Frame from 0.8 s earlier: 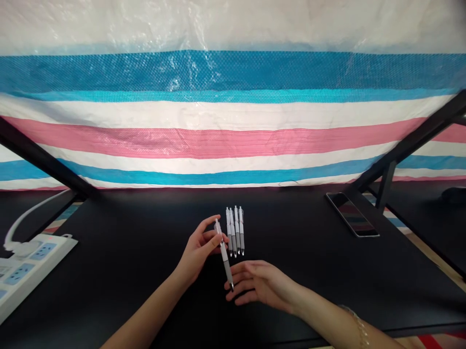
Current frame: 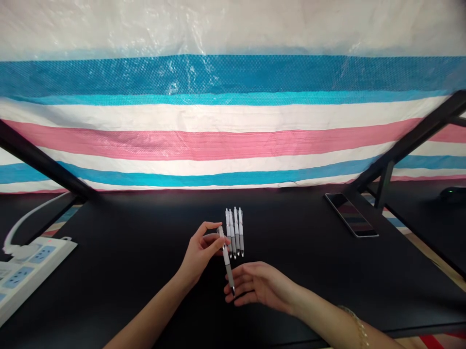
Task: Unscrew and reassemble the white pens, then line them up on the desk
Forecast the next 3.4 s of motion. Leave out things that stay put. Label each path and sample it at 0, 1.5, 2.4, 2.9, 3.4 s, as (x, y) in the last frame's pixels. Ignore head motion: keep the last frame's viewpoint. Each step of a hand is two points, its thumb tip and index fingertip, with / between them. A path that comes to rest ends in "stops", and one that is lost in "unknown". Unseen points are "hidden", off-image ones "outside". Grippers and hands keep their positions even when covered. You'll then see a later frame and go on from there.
white pen with grey grip: (226, 259) (224, 234) stops
left hand: (226, 239)/(222, 225) (226, 216)/(222, 205) (217, 242)/(220, 237) stops

